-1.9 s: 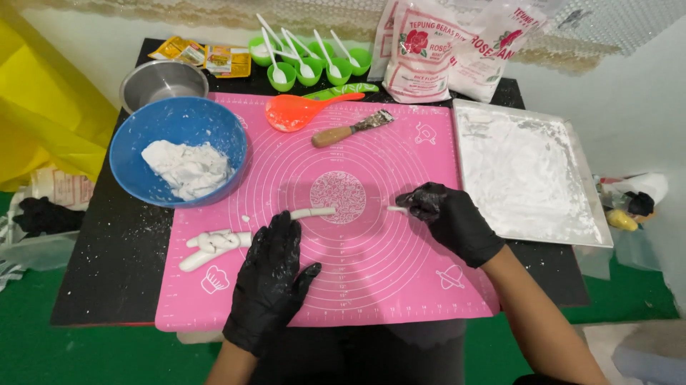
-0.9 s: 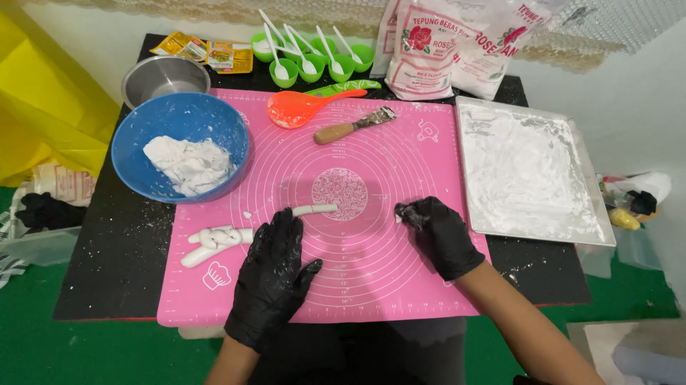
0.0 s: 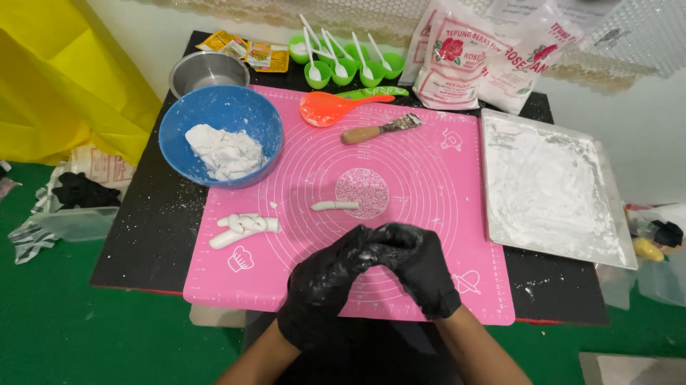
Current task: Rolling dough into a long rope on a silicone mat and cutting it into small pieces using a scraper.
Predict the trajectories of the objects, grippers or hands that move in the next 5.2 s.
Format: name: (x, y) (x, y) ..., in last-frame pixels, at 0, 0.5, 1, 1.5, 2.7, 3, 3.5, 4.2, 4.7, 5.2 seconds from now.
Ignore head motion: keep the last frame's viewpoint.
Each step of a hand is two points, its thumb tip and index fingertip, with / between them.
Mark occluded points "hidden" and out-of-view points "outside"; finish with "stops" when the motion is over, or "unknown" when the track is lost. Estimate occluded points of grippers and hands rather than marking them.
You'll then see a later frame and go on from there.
thin white dough strip: (368, 230) (328, 237) hidden hidden hidden hidden hidden hidden hidden hidden
white dough rope: (336, 205) (336, 205) (332, 206) (343, 220) (343, 217) (342, 224) (424, 230) hidden hidden hidden
left hand: (355, 266)/(357, 240) (326, 238)/(318, 227) (248, 209)/(245, 205) (326, 244)/(305, 227) (341, 264)/(336, 252) (321, 233)/(314, 230) (324, 236)/(320, 225) (315, 239)/(310, 235) (319, 239)/(313, 222) (321, 244)/(315, 228)
right hand: (367, 250)/(368, 238) (341, 230)/(334, 214) (344, 202)/(341, 182) (387, 212)/(408, 155) (344, 224)/(348, 209) (340, 229)/(351, 215) (437, 239)/(431, 223) (392, 255)/(414, 201) (390, 180)/(418, 139) (380, 310)/(406, 241)

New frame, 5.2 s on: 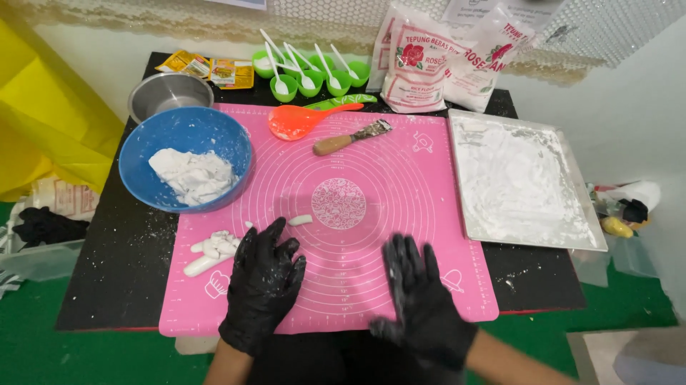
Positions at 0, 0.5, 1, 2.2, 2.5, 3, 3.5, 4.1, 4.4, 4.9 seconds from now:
white dough rope: hidden (397, 215) hidden (412, 263) (409, 265) (404, 266) (494, 195) (484, 137) hidden hidden
right hand: (367, 316)/(386, 245) (370, 178)/(384, 141) (363, 275)/(380, 212) (454, 296)/(450, 261) (401, 273)/(415, 236) (405, 263)/(402, 260) (491, 202)/(490, 202) (486, 146)/(488, 141) (430, 249)/(420, 245) (432, 263)/(408, 250)

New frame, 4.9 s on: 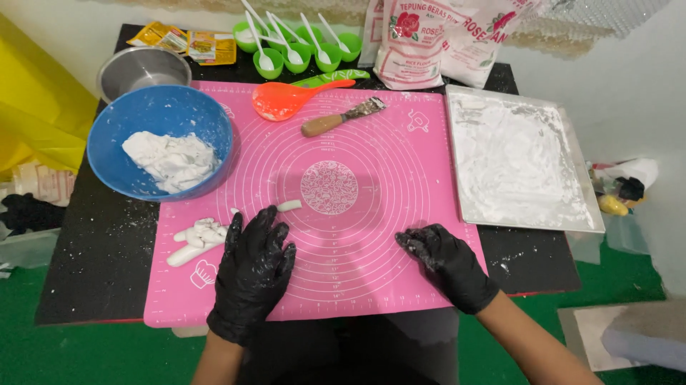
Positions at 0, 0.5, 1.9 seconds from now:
left hand: (291, 242)/(283, 227) (286, 238)/(270, 212) (246, 229)/(226, 202)
right hand: (423, 246)/(399, 234) (350, 207)/(345, 201) (296, 215)/(280, 206)

